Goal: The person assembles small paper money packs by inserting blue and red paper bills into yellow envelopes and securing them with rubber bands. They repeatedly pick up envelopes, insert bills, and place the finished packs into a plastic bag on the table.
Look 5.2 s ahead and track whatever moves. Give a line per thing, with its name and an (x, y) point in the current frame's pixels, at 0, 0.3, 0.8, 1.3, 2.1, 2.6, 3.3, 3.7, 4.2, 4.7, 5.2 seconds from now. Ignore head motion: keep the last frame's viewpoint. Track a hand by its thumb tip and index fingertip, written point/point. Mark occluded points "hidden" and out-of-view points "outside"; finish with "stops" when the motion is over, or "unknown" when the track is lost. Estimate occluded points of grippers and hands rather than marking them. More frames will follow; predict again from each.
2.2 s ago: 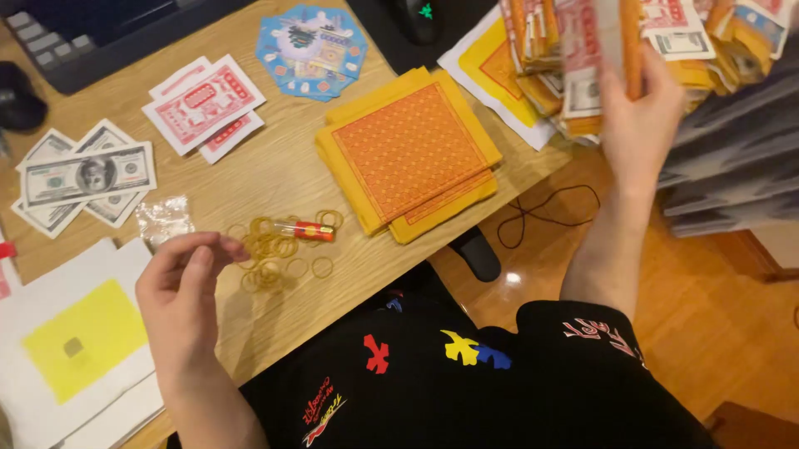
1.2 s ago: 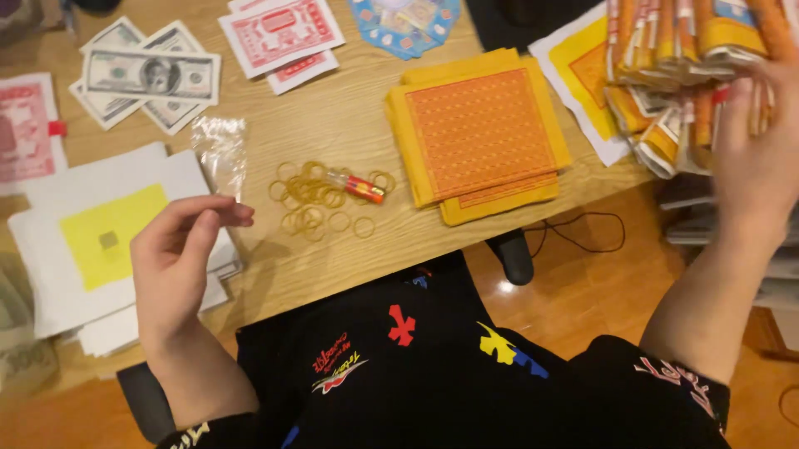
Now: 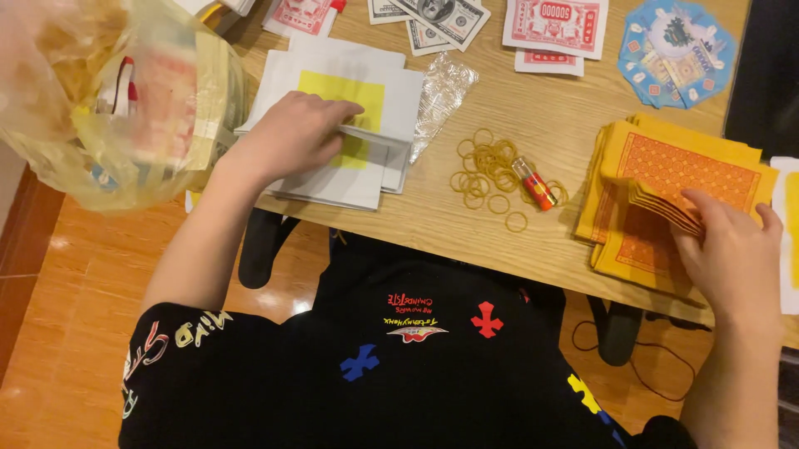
white paper sheets with yellow square: (342, 112) (345, 104) (594, 132) (623, 148) (617, 152) (679, 234) (602, 161) (567, 238) (597, 239) (572, 160) (540, 145)
yellow paper sheets with orange pattern: (680, 181) (689, 180) (795, 135) (727, 43) (720, 44) (629, 205) (665, 78) (603, 187) (566, 209) (531, 142) (496, 138)
left hand: (336, 136)/(359, 112) (349, 153)/(367, 119) (522, 112)/(481, 112) (591, 100)/(562, 110) (584, 115)/(546, 52) (561, 187)/(608, 175) (523, 141)/(525, 140) (459, 153)/(527, 154) (553, 180)/(566, 181) (523, 132)/(527, 117) (501, 142)/(505, 134)
right hand: (686, 231)/(688, 194) (702, 233)/(691, 187) outside (692, 170)/(709, 127) (677, 164)/(703, 130) (659, 255)/(644, 182) (693, 182)/(708, 144) (693, 190)/(677, 166) (640, 125)/(600, 101) (553, 116)/(557, 89) (625, 57)/(605, 59)

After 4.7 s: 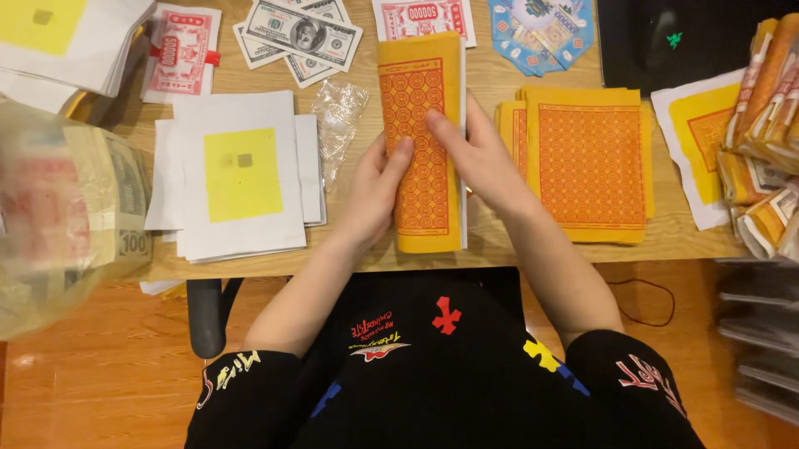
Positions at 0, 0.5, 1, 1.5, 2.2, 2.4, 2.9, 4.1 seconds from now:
white paper sheets with yellow square: (463, 150) (429, 144) (410, 143) (412, 152) (448, 160) (448, 159) (450, 178) (430, 264)
yellow paper sheets with orange pattern: (422, 143) (388, 148) (373, 149) (372, 155) (410, 164) (409, 162) (412, 173) (401, 174)
blue paper bills: (539, 22) (539, 22) (531, 18) (523, 22) (353, 170) (367, 175) (392, 169) (347, 179)
left hand: (410, 136)/(415, 120) (391, 153)/(398, 141) (374, 147)/(375, 132) (374, 148)/(380, 136) (413, 159)/(413, 149) (385, 134)/(409, 144) (401, 148)/(411, 148) (383, 138)/(409, 144)
right hand: (429, 116)/(426, 89) (479, 43)/(468, 48) (534, 50)/(544, 11) (548, 28)/(554, 1) (424, 179)/(407, 187) (424, 179)/(408, 184) (427, 188)/(411, 188) (449, 193)/(420, 182)

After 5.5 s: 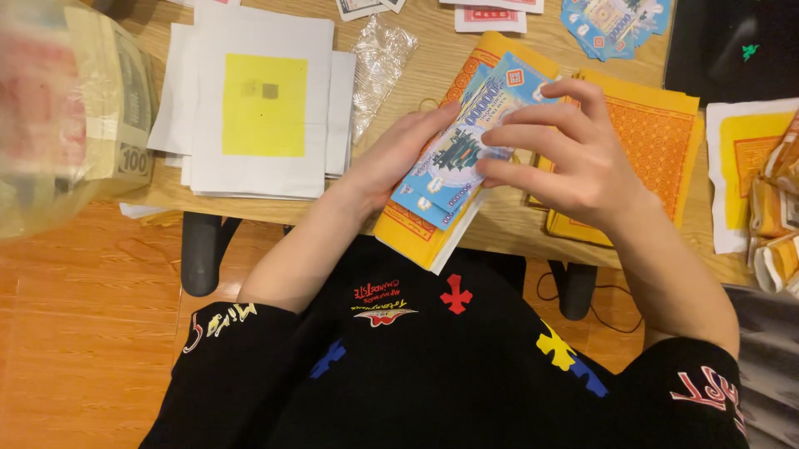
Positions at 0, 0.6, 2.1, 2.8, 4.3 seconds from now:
white paper sheets with yellow square: (459, 228) (465, 236) (472, 240) (470, 239) hidden
yellow paper sheets with orange pattern: (452, 156) (465, 167) (458, 143) (458, 154) (578, 93)
blue paper bills: (472, 140) (481, 143) (478, 137) (477, 135) (596, 108)
left hand: (461, 108)/(481, 131) (469, 120)/(480, 142) (462, 102)/(472, 115) (461, 114)/(469, 130) outside
right hand: (481, 168)/(482, 162) (473, 164)/(459, 169) (489, 182)/(480, 186) (484, 185)/(482, 187) (585, 116)/(594, 85)

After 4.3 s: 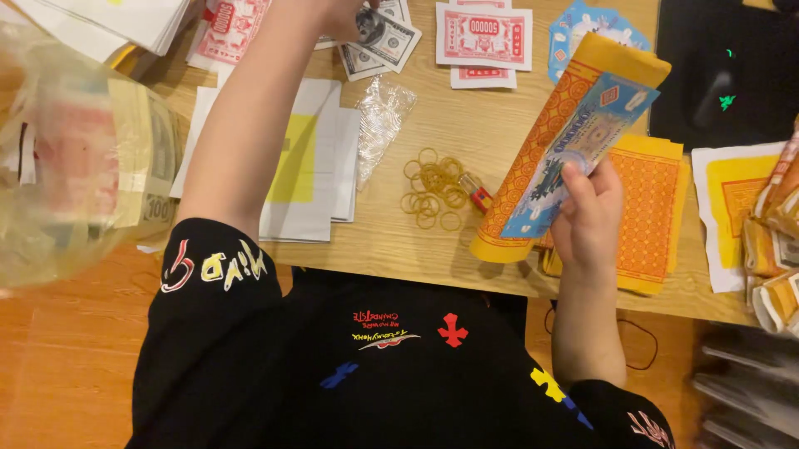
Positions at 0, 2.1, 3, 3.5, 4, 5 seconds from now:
yellow paper sheets with orange pattern: (562, 143) (576, 148) (573, 151) (578, 150) (584, 119) (443, 115)
blue paper bills: (579, 157) (592, 162) (586, 166) (595, 164) (596, 132) (459, 110)
paper hundred-dollar bills: (381, 34) (379, 24) (370, 13) (373, 17) (415, 39) hidden
left hand: (349, 40)/(373, 14) (383, 45)/(389, 8) (370, 29)/(380, 30) (364, 16)/(356, 11) (459, 1)/(454, 25) (451, 116)/(435, 80)
right hand: (568, 165)/(577, 136) (580, 167)/(591, 134) (576, 172)/(585, 150) (582, 169)/(591, 144) (580, 144)/(594, 112) (484, 117)/(489, 73)

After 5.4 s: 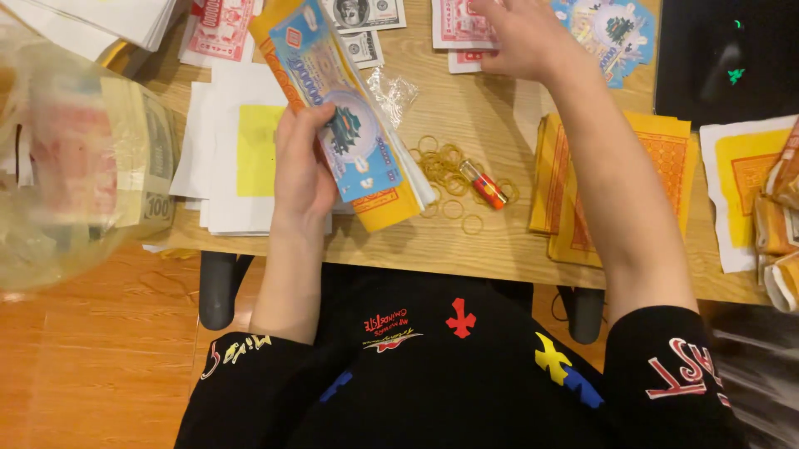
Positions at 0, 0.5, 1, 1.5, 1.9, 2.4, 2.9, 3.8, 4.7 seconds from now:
white paper sheets with yellow square: (406, 162) (440, 167) hidden hidden hidden (444, 77) (422, 204) (438, 238) (453, 274)
yellow paper sheets with orange pattern: (337, 112) (379, 119) (396, 134) (382, 121) (372, 116) (446, 144) (354, 126) (397, 163) (449, 206)
blue paper bills: (335, 102) (383, 107) (402, 110) (398, 106) (393, 118) (454, 158) (357, 131) (404, 164) (449, 206)
red and white paper bill: (464, 21) (449, 13) (435, 141) (448, 144) (407, 174) (451, 202) (384, 159) (437, 202) (475, 258)
left hand: (328, 108)/(325, 96) (374, 115)/(373, 89) (373, 112)/(387, 80) (393, 128)/(372, 92) (389, 135)/(367, 85) (420, 154)/(417, 117) (353, 132)/(341, 92) (401, 157)/(398, 132) (453, 207)/(449, 202)
right hand: (487, 64)/(473, 8) (485, 48)/(458, 23) (445, 157)/(424, 118) (419, 203)/(434, 123) (429, 227)/(446, 145) (456, 165)/(479, 140) (447, 192)/(450, 155) (455, 171)/(454, 167) (463, 183)/(466, 158)

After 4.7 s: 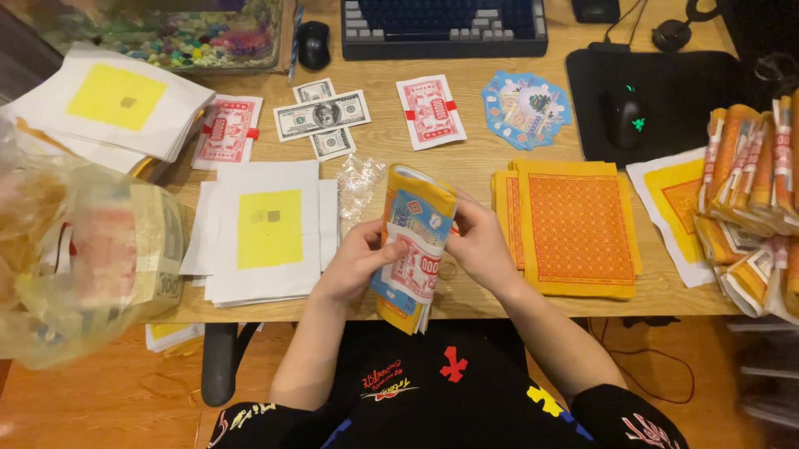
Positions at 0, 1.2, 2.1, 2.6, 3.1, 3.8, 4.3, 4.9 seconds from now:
white paper sheets with yellow square: (424, 306) (429, 152) (382, 150) (529, 84) (452, 262) (439, 273) (442, 260) (450, 243)
yellow paper sheets with orange pattern: (412, 247) (426, 204) (406, 168) (480, 149) (451, 159) (439, 168) (445, 158) (414, 174)
blue paper bills: (412, 247) (433, 209) (464, 178) (481, 161) (453, 153) (435, 160) (445, 152) (420, 172)
red and white paper bill: (415, 266) (431, 225) (451, 195) (462, 179) (447, 177) (436, 186) (440, 178) (423, 194)
left hand: (413, 245)/(410, 243) (412, 215)/(395, 183) (440, 194)/(445, 206) (398, 155)/(393, 126) (420, 168)/(425, 133) (410, 175)/(419, 144) (410, 175)/(409, 135) (389, 147)/(404, 142)
right hand: (422, 227)/(422, 206) (435, 207)/(452, 159) (432, 171)/(432, 168) (489, 161)/(508, 142) (476, 163)/(478, 158) (462, 159)/(460, 160) (483, 177)/(477, 156) (440, 196)/(440, 207)

